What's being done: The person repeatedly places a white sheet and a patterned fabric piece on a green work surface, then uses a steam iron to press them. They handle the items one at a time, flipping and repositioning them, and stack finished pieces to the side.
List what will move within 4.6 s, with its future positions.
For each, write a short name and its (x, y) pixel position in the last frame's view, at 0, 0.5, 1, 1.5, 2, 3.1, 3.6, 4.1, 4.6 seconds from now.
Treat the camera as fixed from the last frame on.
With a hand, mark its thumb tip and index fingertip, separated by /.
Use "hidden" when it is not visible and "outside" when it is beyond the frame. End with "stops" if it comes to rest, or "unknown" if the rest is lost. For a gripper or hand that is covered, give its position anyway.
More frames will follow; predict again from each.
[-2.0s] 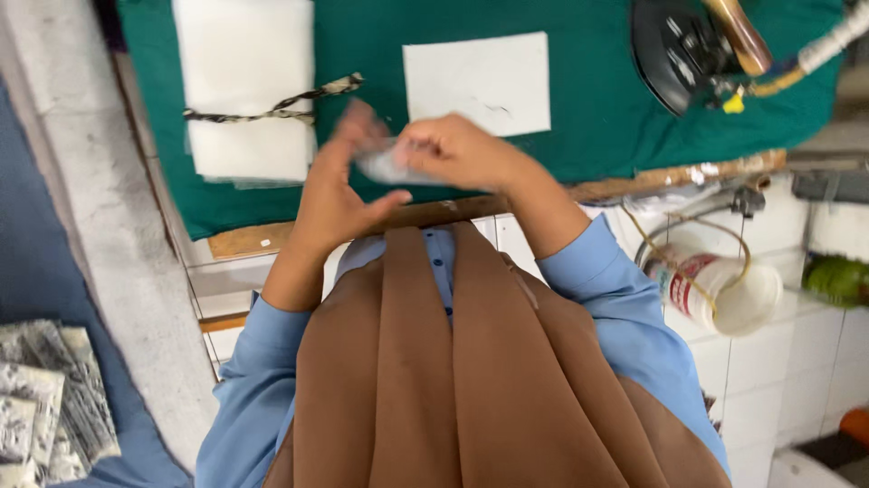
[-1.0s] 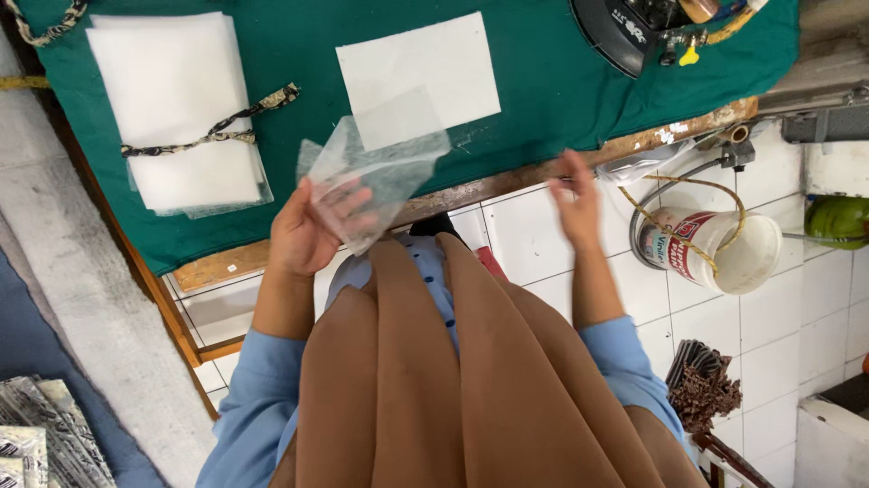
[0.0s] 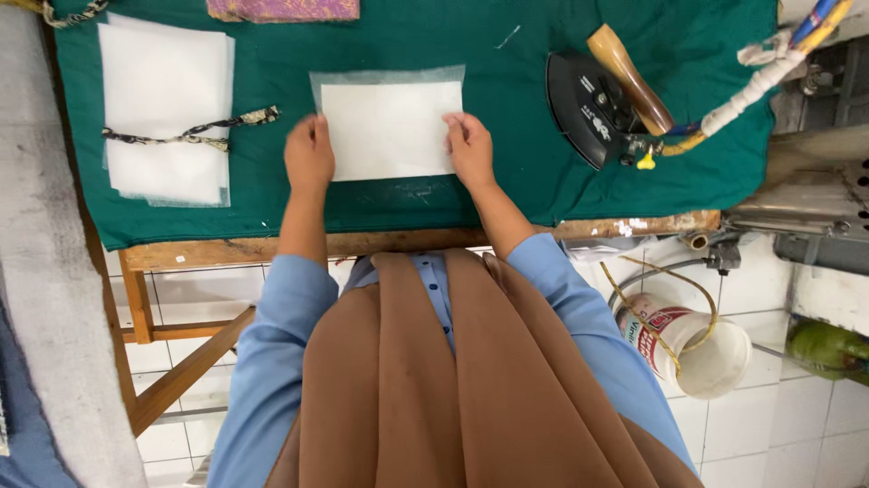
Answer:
pink and yellow patterned fabric piece: (282, 8) (282, 8) (282, 8) (282, 8) (282, 8) (282, 8) outside outside (326, 26)
left hand: (321, 111)/(320, 113) (337, 142)/(330, 142) (329, 139)/(309, 122) (331, 148)/(313, 124) (330, 151)/(314, 126) (324, 26)/outside (313, 5)/outside outside unknown
right hand: (448, 116)/(442, 117) (455, 119)/(452, 126) (446, 130)/(457, 104) (451, 136)/(466, 100) (451, 138)/(471, 99) (490, 123)/(504, 94) (481, 126)/(493, 101) (483, 127)/(492, 101) (478, 116)/(488, 86)

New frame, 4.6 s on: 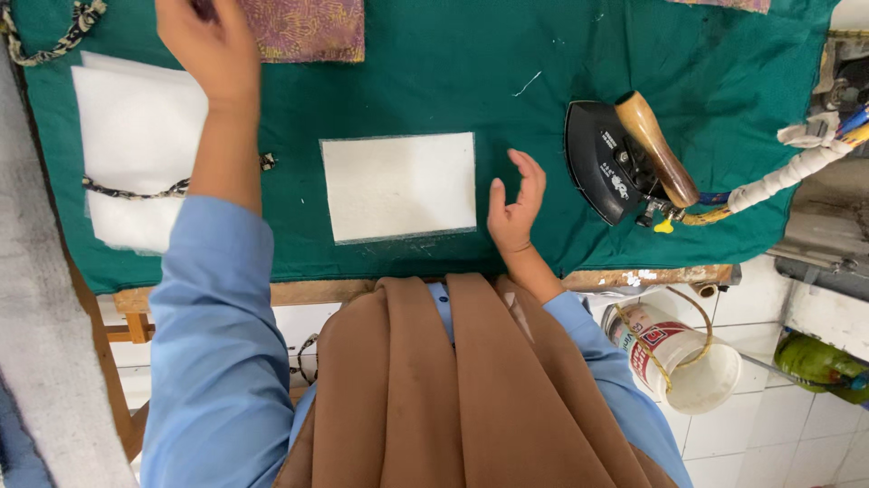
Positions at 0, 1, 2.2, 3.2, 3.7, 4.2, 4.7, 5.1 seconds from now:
black steam iron with wooden handle: (618, 159) (618, 159) (618, 159) (625, 165) (496, 187) (442, 196) (537, 173) (436, 194)
pink and yellow patterned fabric piece: (323, 67) (441, 217) (404, 207) (399, 240) stops
right hand: (492, 178)/(504, 148) (528, 203)/(511, 187) (474, 199)/(481, 170) (649, 162)/(686, 126) (535, 193)/(540, 175) (470, 200)/(467, 185) (559, 184)/(571, 147) (456, 191)/(447, 169)

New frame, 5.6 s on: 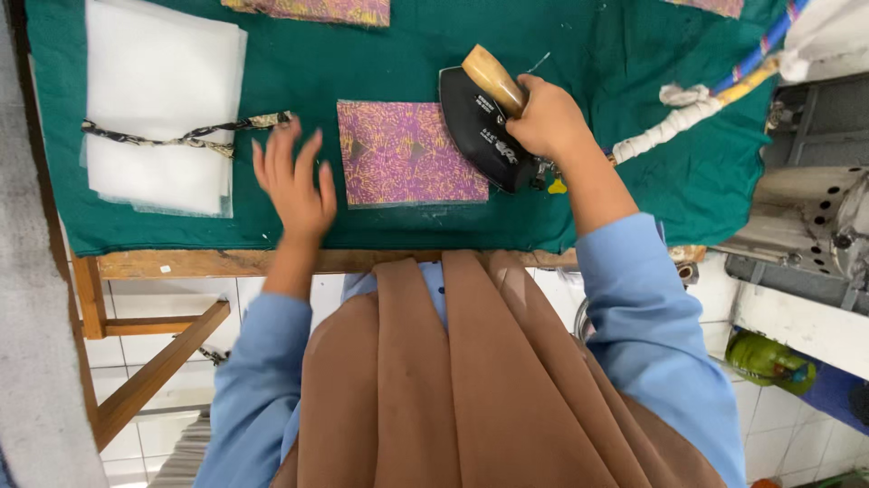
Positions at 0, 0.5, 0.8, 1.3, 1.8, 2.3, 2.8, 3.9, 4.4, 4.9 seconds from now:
black steam iron with wooden handle: (492, 125) (384, 93) (392, 129) (408, 171) (453, 182) (526, 197) (451, 223) (579, 140) (588, 120) (461, 127)
pink and yellow patterned fabric piece: (411, 152) (411, 152) (411, 152) (411, 152) (411, 152) (411, 152) (411, 152) (461, 175) (451, 123) (381, 153)
left hand: (332, 166)/(327, 141) (364, 218)/(361, 189) (306, 204)/(314, 186) (343, 108)/(349, 105) (323, 178)/(315, 136) (311, 176)/(293, 146) (334, 137)/(349, 100) (369, 170)/(356, 162) (347, 94)/(332, 64) (328, 195)/(325, 186)
right hand: (511, 117)/(515, 78) (406, 72)/(400, 55) (414, 114)/(403, 85) (414, 191)/(398, 173) (477, 202)/(456, 161) (555, 207)/(545, 158) (462, 234)/(441, 208) (581, 133)/(615, 102) (607, 124)/(657, 90) (496, 127)/(487, 92)

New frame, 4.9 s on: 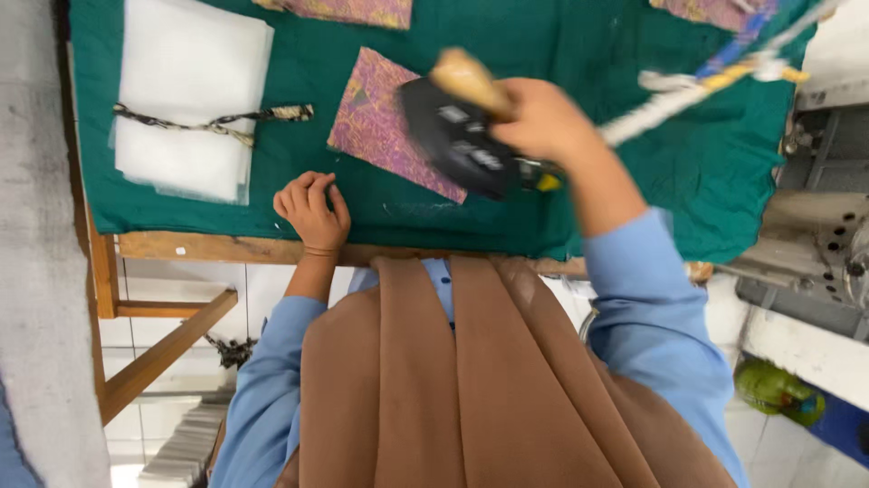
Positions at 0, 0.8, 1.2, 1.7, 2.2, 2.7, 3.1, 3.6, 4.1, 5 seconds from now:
black steam iron with wooden handle: (462, 133) (421, 89) (389, 142) (446, 186) (553, 162) (584, 166) stops
small blue candy wrapper: hidden (244, 99) (244, 99) (244, 99) (398, 165) (417, 203) (431, 234) (445, 248) (411, 247) (367, 235)
small white candy: hidden hidden hidden hidden hidden hidden hidden hidden (410, 249) (435, 272)
left hand: (333, 191)/(330, 182) (341, 189)/(327, 162) (245, 181)/(230, 161) (362, 146)/(380, 132) (392, 168)/(393, 154) (419, 219)/(413, 206) (432, 244)/(426, 223) (445, 263)/(442, 265) (399, 248)/(398, 243) (372, 242)/(387, 236)
right hand: (494, 135)/(488, 103) (448, 77)/(449, 42) (406, 144)/(395, 108) (488, 201)/(473, 168) (587, 175)/(589, 146) (455, 209)/(456, 188) (443, 238)/(446, 231) (458, 230)/(461, 231) (451, 263)/(443, 248) (434, 287)/(431, 272)

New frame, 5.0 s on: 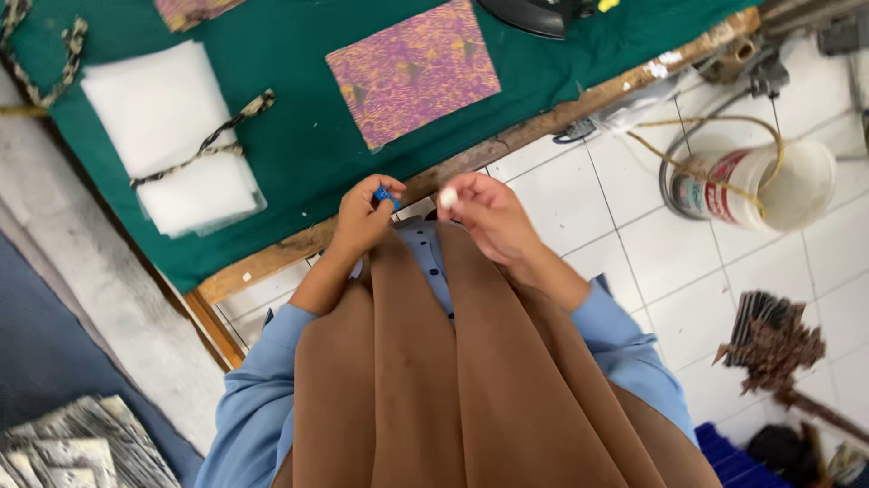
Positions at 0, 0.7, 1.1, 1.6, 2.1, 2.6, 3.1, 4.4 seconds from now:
black steam iron with wooden handle: (532, 11) (532, 11) (532, 11) (532, 11) (522, 9) (385, 64) (547, 2) (534, 22)
pink and yellow patterned fabric piece: (413, 73) (403, 80) (383, 127) (362, 94) (350, 116) (350, 116) (343, 104) outside
small blue candy wrapper: (387, 198) hidden hidden hidden hidden hidden (324, 176) (362, 318)
left hand: (392, 201)/(402, 189) (360, 122)/(339, 111) (298, 152)/(308, 143) (315, 85)/(295, 71) (391, 211)/(359, 174) (383, 205)/(361, 165) (337, 169)/(313, 162) (332, 328)/(334, 321)
right hand: (453, 213)/(445, 200) (675, 396)/(664, 390) (479, 132)/(478, 71) (451, 198)/(438, 194) (516, 5)/outside (397, 34)/(389, 19) outside outside

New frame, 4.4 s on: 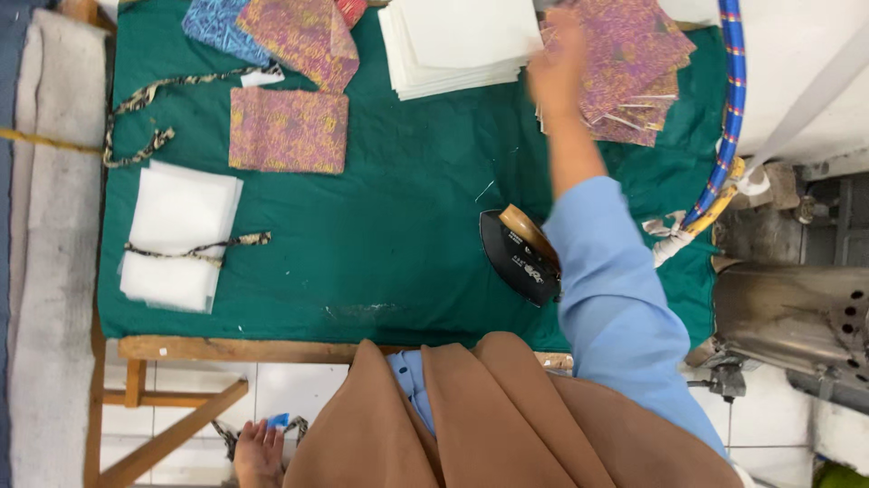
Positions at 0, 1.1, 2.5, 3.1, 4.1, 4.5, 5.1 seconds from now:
white rectangular sheet: (468, 30) (359, 296) (371, 251) (384, 257) stops
translucent adhesive sheet: hidden hidden (177, 235) outside (453, 321) (498, 323) (388, 282)
left hand: (246, 415)/(253, 409) (314, 316)/(324, 307) (152, 246)/(150, 246) outside (372, 299)/(376, 255) (410, 299)/(414, 270) (355, 278)/(332, 245)
right hand: (544, 47)/(563, 17) (408, 292)/(416, 258) (298, 284)/(288, 252) (178, 279)/(174, 250) (496, 332)/(497, 328) (462, 331)/(455, 325) (414, 247)/(417, 223)

